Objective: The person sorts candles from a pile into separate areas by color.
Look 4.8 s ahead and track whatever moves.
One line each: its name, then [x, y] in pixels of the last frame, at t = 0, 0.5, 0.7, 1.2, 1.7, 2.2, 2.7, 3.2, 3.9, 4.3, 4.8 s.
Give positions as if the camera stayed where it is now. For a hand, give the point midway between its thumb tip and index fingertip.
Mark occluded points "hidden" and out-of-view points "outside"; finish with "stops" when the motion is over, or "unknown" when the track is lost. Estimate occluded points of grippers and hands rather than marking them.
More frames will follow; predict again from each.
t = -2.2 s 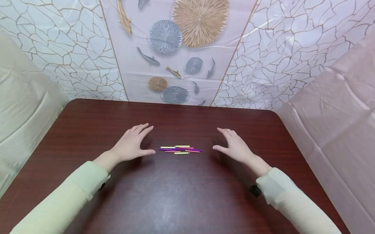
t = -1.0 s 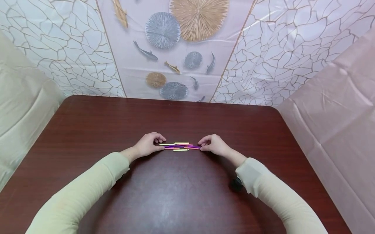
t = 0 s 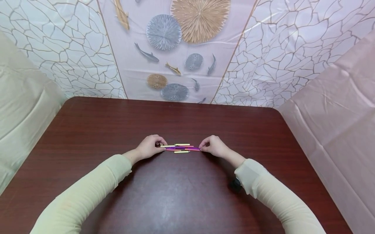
purple candle: [194, 148] [195, 138] [194, 131] [194, 128] stops
yellow candle: [168, 146] [168, 146] [168, 146] [168, 146] [168, 146] [168, 146] [170, 146] [169, 146] [168, 144] [169, 139] [171, 125]
left hand: [170, 147] [170, 147] [170, 147] [170, 147] [170, 147] [170, 147] [170, 146] [169, 144] [167, 144] [167, 140] [170, 125]
right hand: [204, 148] [204, 139] [203, 132] [203, 128] [203, 128] [204, 129] [200, 147] [200, 151] stops

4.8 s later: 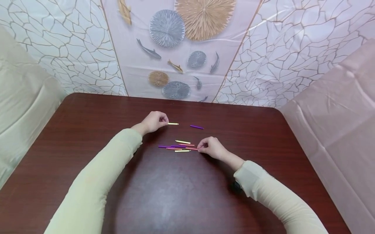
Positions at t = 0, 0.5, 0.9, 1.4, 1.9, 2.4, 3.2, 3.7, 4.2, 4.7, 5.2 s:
red candle: [192, 149] [193, 149] [193, 149] [193, 149] [193, 149] [193, 149] [194, 149] [210, 132] [216, 130] stops
left hand: [171, 124] [171, 123] [172, 124] [171, 123] [168, 143] [167, 148] stops
right hand: [202, 150] [202, 150] [202, 151] [202, 151] [202, 151] [202, 151] [203, 149] [219, 134] [225, 132] [224, 130] [200, 141]

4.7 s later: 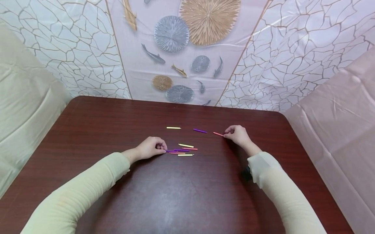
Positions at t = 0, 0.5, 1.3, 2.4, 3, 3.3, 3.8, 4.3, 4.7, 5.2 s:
purple candle: [172, 151] [172, 151] [172, 151] [172, 151] [172, 148] [177, 139] [191, 132] [199, 132] stops
yellow candle: [185, 155] [185, 155] [185, 155] [191, 156] [193, 156] [192, 156] [198, 159] stops
left hand: [170, 151] [169, 151] [170, 151] [170, 150] [171, 147] [175, 139] [190, 132] [198, 132] stops
right hand: [228, 134] [203, 144] [195, 155] [201, 156] [202, 157] [203, 157] [208, 160] stops

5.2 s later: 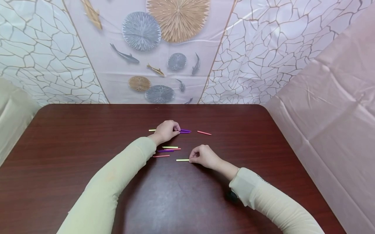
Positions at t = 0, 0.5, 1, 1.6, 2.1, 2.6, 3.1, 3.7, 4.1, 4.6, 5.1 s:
yellow candle: [183, 160] [182, 160] [182, 160] [182, 159] [181, 159] [181, 159] [178, 145] [159, 133] stops
left hand: [183, 132] [175, 132] [163, 148] [162, 155] stops
right hand: [193, 160] [193, 160] [193, 160] [193, 160] [192, 159] [192, 159] [189, 145] [170, 133] [168, 133] [168, 132] [179, 142]

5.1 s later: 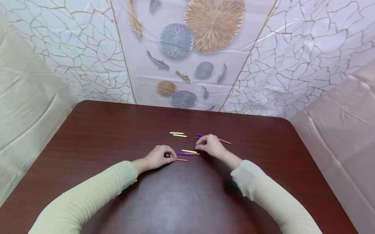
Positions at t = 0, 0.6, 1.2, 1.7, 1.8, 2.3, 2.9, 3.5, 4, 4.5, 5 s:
red candle: [181, 160] [181, 159] [181, 160] [181, 159] [181, 159] [181, 159] [181, 159] [184, 153] [201, 144] [214, 141] [223, 140]
red candle: [192, 154] [191, 154] [193, 154] [196, 156] [197, 157] [198, 157] [201, 160] [209, 164] [213, 166] [215, 168] [217, 170]
left hand: [179, 159] [180, 159] [180, 158] [180, 158] [180, 158] [180, 158] [180, 157] [182, 152] [199, 143] [212, 140] [222, 139]
right hand: [199, 146] [200, 154] [202, 154] [206, 157] [206, 158] [208, 159] [211, 161] [219, 166] [223, 168] [225, 170] [227, 172]

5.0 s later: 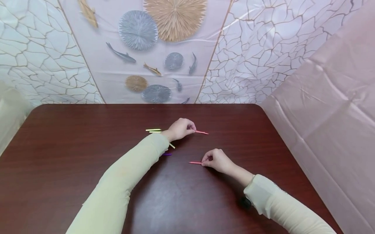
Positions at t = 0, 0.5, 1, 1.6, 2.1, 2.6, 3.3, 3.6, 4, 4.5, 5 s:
yellow candle: [172, 146] [172, 146] [172, 146] [172, 146] [169, 143] [168, 146] [166, 146] [165, 143] [158, 133] stops
left hand: [198, 132] [201, 133] [199, 134] [183, 135] [171, 142] [166, 144] [164, 146] [162, 142] [156, 133] stops

